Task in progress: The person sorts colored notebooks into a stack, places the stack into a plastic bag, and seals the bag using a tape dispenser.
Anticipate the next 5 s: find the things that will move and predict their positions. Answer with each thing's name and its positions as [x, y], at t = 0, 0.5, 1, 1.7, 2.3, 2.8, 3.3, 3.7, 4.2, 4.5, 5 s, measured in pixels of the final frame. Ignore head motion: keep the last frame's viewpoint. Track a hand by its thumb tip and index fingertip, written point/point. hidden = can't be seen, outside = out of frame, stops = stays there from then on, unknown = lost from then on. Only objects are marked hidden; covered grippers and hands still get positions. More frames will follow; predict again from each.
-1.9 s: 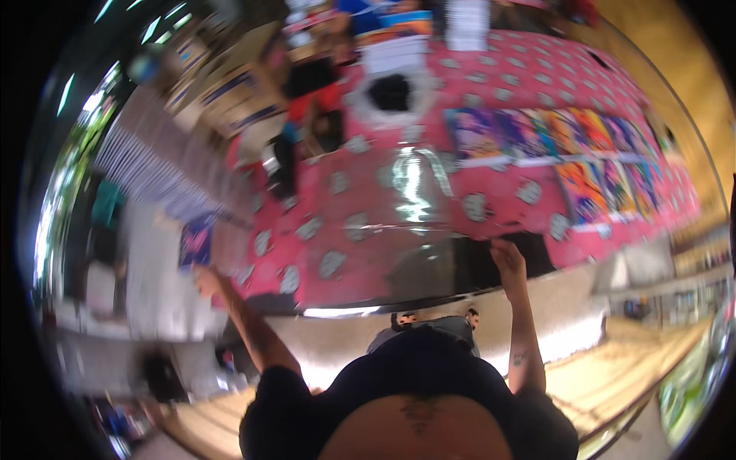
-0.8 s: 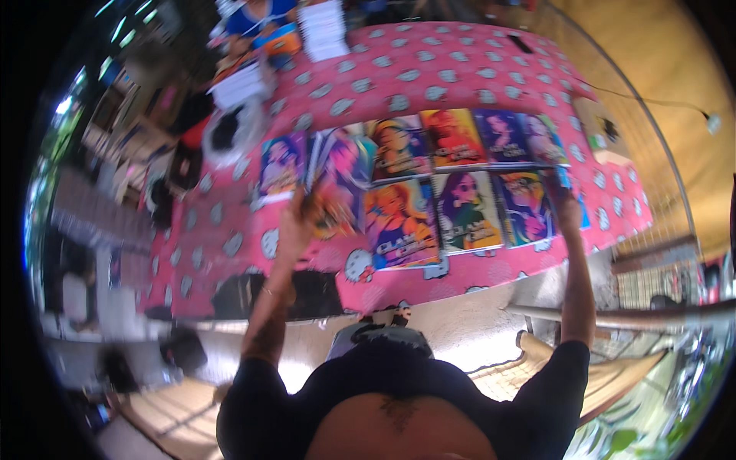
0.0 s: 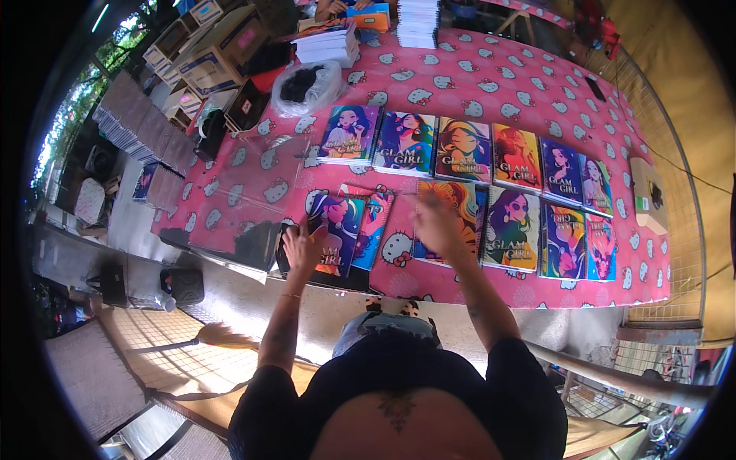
orange ponytail girl notebook: [449, 221] [352, 177] [338, 226] hidden hidden hidden hidden hidden hidden hidden hidden
green sunglasses girl notebook: [512, 229] [504, 200] [365, 225] [365, 225] hidden hidden hidden hidden hidden hidden hidden
purple Glam Girl notebook: [348, 133] [348, 133] [348, 133] [346, 215] [327, 213] hidden hidden hidden hidden hidden hidden
orange face Glam Girl notebook: [463, 149] [463, 149] [463, 149] [463, 149] [450, 138] [345, 213] [341, 214] [345, 214] [343, 218] [335, 224] [334, 219]
red and yellow notebook: [516, 158] [516, 158] [516, 158] [516, 158] [507, 138] [382, 230] [382, 216] hidden hidden hidden hidden
left hand: [315, 234]/[301, 219] [323, 184]/[318, 166] [327, 183]/[317, 167] [315, 224]/[319, 204] [428, 139]/[425, 133] [329, 218]/[323, 194] [331, 217]/[319, 193] [330, 217]/[320, 198] [351, 282]/[352, 276] [346, 286]/[352, 273] [317, 216]/[312, 209]
right hand: [416, 217]/[412, 198] [510, 223]/[520, 190] [400, 179]/[399, 158] [416, 196]/[402, 186] [521, 164]/[531, 143] [385, 228]/[397, 207] [363, 233]/[383, 217] [375, 208]/[388, 195] [355, 186]/[372, 171] [349, 197]/[362, 185] [380, 209]/[394, 194]

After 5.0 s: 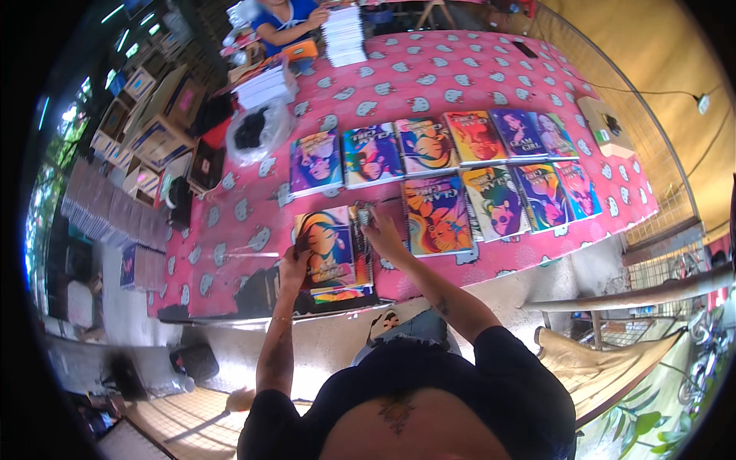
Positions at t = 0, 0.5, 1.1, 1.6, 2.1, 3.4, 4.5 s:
navy Glam Girl notebook: [519, 135] [511, 133] [378, 132] [335, 239] [334, 243] hidden hidden
pastel Glam Girl notebook: [554, 136] [554, 136] [541, 116] [374, 237] [374, 237] hidden hidden
rainbow-haired girl notebook: [542, 195] [542, 195] [542, 195] [542, 195] [541, 196] [308, 279] hidden
orange ponytail girl notebook: [437, 214] [437, 214] [437, 214] [437, 214] [437, 214] [342, 243] [332, 244]
green sunglasses girl notebook: [495, 202] [495, 202] [495, 202] [495, 202] [495, 202] [449, 212] [365, 217]
purple Glam Girl notebook: [315, 162] [315, 162] [315, 162] [315, 162] [315, 162] [315, 162] [285, 163]
left hand: [308, 251]/[301, 247] [468, 153]/[453, 142] [353, 144]/[330, 123] [320, 235]/[300, 223] [544, 233]/[553, 222] [272, 216]/[282, 208] [261, 167]/[254, 171]
right hand: [365, 226]/[374, 208] [497, 147]/[500, 135] [551, 132]/[553, 121] [402, 234]/[387, 226] [581, 195]/[594, 183] [469, 231]/[469, 217] [387, 170]/[385, 159]

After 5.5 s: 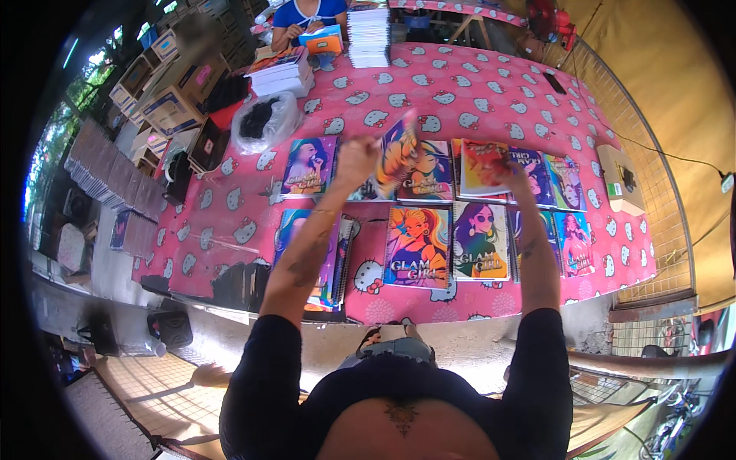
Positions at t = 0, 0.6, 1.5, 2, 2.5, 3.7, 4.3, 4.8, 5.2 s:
orange face Glam Girl notebook: [397, 155] [291, 276] [302, 263] hidden hidden hidden hidden hidden hidden
red and yellow notebook: [486, 164] [334, 255] [337, 252] hidden hidden hidden hidden hidden hidden
navy Glam Girl notebook: [530, 175] [530, 175] [493, 143] [265, 250] [289, 257] hidden hidden hidden hidden
pastel Glam Girl notebook: [565, 183] [565, 183] [563, 157] [323, 243] [323, 255] hidden hidden hidden hidden
rainbow-haired girl notebook: [541, 239] [541, 239] [541, 239] [541, 239] [527, 238] [290, 266] [290, 266] hidden hidden
pink and blue notebook: [574, 243] [574, 243] [574, 243] [574, 243] [570, 237] [305, 323] [305, 323] hidden hidden
orange ponytail girl notebook: [417, 246] [417, 246] [417, 246] [417, 246] [417, 246] [417, 246] [194, 215] [262, 270] [262, 270]
green sunglasses girl notebook: [481, 240] [481, 240] [481, 240] [481, 240] [481, 240] [472, 235] [351, 226] [350, 260] hidden
purple Glam Girl notebook: [308, 167] [308, 167] [308, 167] [308, 167] [308, 167] [308, 167] [308, 167] [308, 167] [276, 143]
dark teal Glam Girl notebook: [354, 175] [354, 175] [354, 175] [354, 175] [354, 175] [354, 175] [351, 176] [348, 177] [312, 231]
left hand: [363, 154]/[358, 152] [310, 217]/[316, 197] [473, 145]/[470, 138] [270, 191]/[283, 165] [507, 278]/[519, 252] [382, 317]/[379, 283] [200, 316]/[196, 302] [271, 189]/[264, 183] [243, 164]/[238, 150]
right hand: [479, 175]/[492, 160] [336, 290]/[348, 263] [574, 162]/[579, 151] [344, 280]/[350, 231] [538, 235]/[552, 223] [445, 240]/[455, 223] [374, 260]/[363, 238] [361, 202]/[353, 190] [355, 213]/[350, 203]

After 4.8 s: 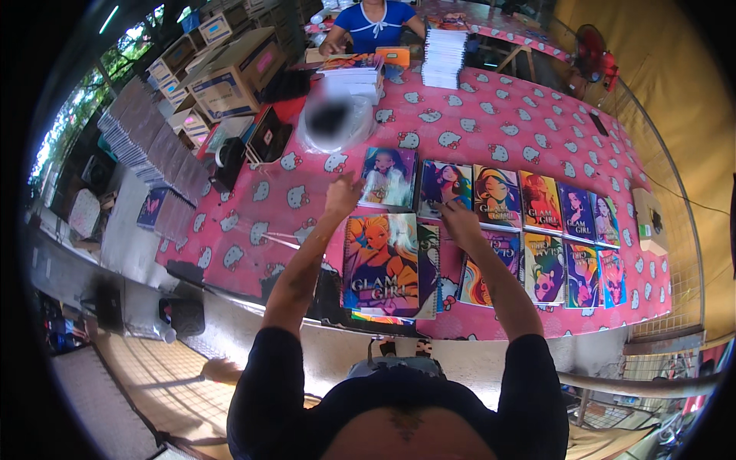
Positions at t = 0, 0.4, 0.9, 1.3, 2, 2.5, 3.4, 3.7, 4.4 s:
purple Glam Girl notebook: [388, 177] [375, 140] [379, 256] [359, 255] hidden hidden hidden hidden hidden
dark teal Glam Girl notebook: [446, 190] [420, 237] [445, 259] [445, 259] hidden hidden hidden hidden hidden
orange face Glam Girl notebook: [498, 197] [498, 197] [498, 197] [486, 190] [387, 263] [384, 257] [393, 258] [393, 258] hidden
red and yellow notebook: [541, 201] [541, 201] [542, 198] [560, 192] [428, 275] [426, 259] hidden hidden hidden
navy Glam Girl notebook: [577, 212] [577, 212] [577, 212] [577, 212] [577, 212] [577, 212] [526, 207] [542, 188] [409, 277]
pastel Glam Girl notebook: [605, 220] [605, 220] [605, 220] [605, 220] [605, 220] [605, 220] [608, 218] [612, 198] hidden
left hand: [360, 185]/[351, 178] [342, 154]/[336, 138] [426, 253]/[423, 226] [481, 199]/[467, 194] [352, 278]/[342, 247] [366, 244]/[358, 224] [521, 209]/[501, 191] [501, 197]/[486, 173] [468, 260]/[452, 234]
right hand: [449, 216]/[443, 203] [453, 226]/[451, 216] [518, 206]/[526, 194] [565, 219]/[574, 200] [444, 257]/[439, 235] [411, 240]/[437, 216] [592, 220]/[599, 212] [609, 220]/[610, 209] [549, 263]/[557, 251]

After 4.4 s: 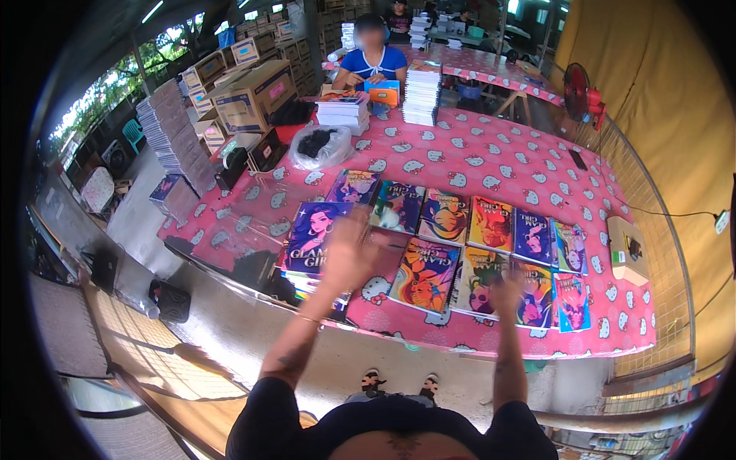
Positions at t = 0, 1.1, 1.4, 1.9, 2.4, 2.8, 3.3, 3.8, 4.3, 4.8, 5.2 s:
rainbow-haired girl notebook: [532, 293] [231, 255] [304, 254] [307, 244] [307, 244] hidden hidden hidden hidden hidden hidden
pink and blue notebook: [572, 301] [432, 235] [303, 249] [303, 249] [303, 249] hidden hidden hidden hidden hidden hidden
orange ponytail girl notebook: [425, 275] [425, 275] [425, 275] [421, 275] [226, 233] [307, 247] [307, 247] hidden hidden hidden hidden
green sunglasses girl notebook: [481, 282] [481, 282] [481, 282] [478, 280] [444, 210] [339, 240] [339, 240] hidden hidden hidden hidden
purple Glam Girl notebook: [353, 187] [353, 187] [353, 187] [353, 187] [353, 187] [353, 187] [309, 147] [301, 227] [301, 227] [301, 227] hidden
dark teal Glam Girl notebook: [398, 206] [398, 206] [398, 206] [398, 206] [398, 206] [393, 203] [366, 170] [335, 242] [335, 242] [335, 242] hidden
orange face Glam Girl notebook: [445, 216] [445, 216] [445, 216] [445, 216] [445, 216] [445, 216] [445, 216] [445, 216] [432, 216] [356, 78] [287, 236]
red and yellow notebook: [491, 223] [491, 223] [491, 223] [491, 223] [491, 223] [491, 223] [491, 223] [491, 223] [479, 223] [458, 177] [326, 236]
left hand: [376, 245]/[361, 218] [211, 181]/[225, 164] [342, 228]/[336, 209] [407, 298]/[421, 277] [209, 162]/[222, 160] [313, 172]/[310, 166] [292, 152]/[291, 144] [325, 172]/[328, 158] [422, 224]/[410, 216] [320, 68]/[315, 61] [329, 166]/[332, 149]
right hand: [492, 280]/[503, 268] [467, 262]/[481, 225] [378, 277]/[391, 246] [483, 318]/[486, 300] [444, 262]/[441, 246] [406, 232]/[405, 216] [378, 207]/[377, 195] [428, 228]/[435, 215] [482, 241]/[503, 223] [482, 199]/[491, 169] [347, 253]/[354, 224]

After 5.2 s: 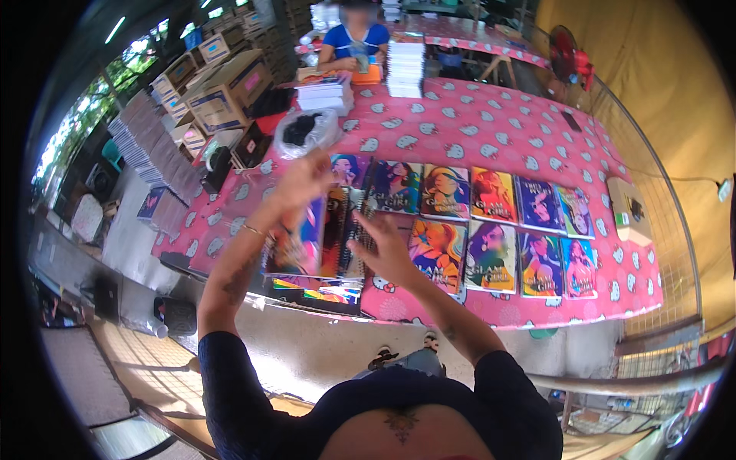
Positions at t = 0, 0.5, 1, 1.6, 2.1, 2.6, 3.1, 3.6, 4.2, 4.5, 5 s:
navy Glam Girl notebook: [539, 204] [538, 202] [525, 152] [297, 219] [321, 229] [321, 229] hidden hidden hidden hidden hidden
pastel Glam Girl notebook: [575, 213] [572, 207] [588, 194] [345, 223] [337, 229] hidden hidden hidden hidden hidden hidden
rainbow-haired girl notebook: [541, 264] [541, 264] [541, 264] [541, 264] [539, 265] [465, 156] [309, 208] [315, 224] hidden hidden hidden
pink and blue notebook: [578, 268] [578, 268] [578, 268] [578, 268] [579, 268] [581, 247] [348, 225] [356, 225] hidden hidden hidden
orange ponytail girl notebook: [437, 253] [437, 253] [437, 253] [437, 253] [437, 253] [437, 253] [437, 253] [433, 257] [299, 231] [309, 226] [309, 226]
green sunglasses girl notebook: [491, 255] [491, 255] [491, 255] [491, 255] [491, 255] [491, 255] [491, 255] [491, 258] [349, 225] [349, 225] hidden
purple Glam Girl notebook: [348, 170] [348, 170] [348, 170] [348, 170] [348, 170] [348, 170] [348, 170] [348, 170] [348, 170] [348, 170] [313, 113]
dark teal Glam Girl notebook: [396, 186] [396, 186] [396, 186] [396, 186] [396, 186] [396, 186] [396, 186] [396, 186] [396, 186] [397, 185] [378, 197]
left hand: [330, 156]/[331, 136] [527, 205]/[515, 188] [511, 140]/[511, 132] [330, 157]/[335, 147] [528, 300]/[539, 278] [423, 197]/[426, 173] [302, 264]/[297, 227] [428, 290]/[433, 273] [282, 278]/[288, 255] [294, 175]/[292, 170] [297, 125]/[298, 110]
right hand: [359, 245]/[363, 213] [564, 220]/[575, 213] [605, 204]/[609, 192] [354, 236]/[364, 202] [555, 273]/[569, 262] [587, 256]/[593, 244] [387, 220]/[365, 206] [482, 263]/[490, 245] [394, 212]/[375, 191] [391, 210]/[384, 194] [393, 173]/[388, 166]

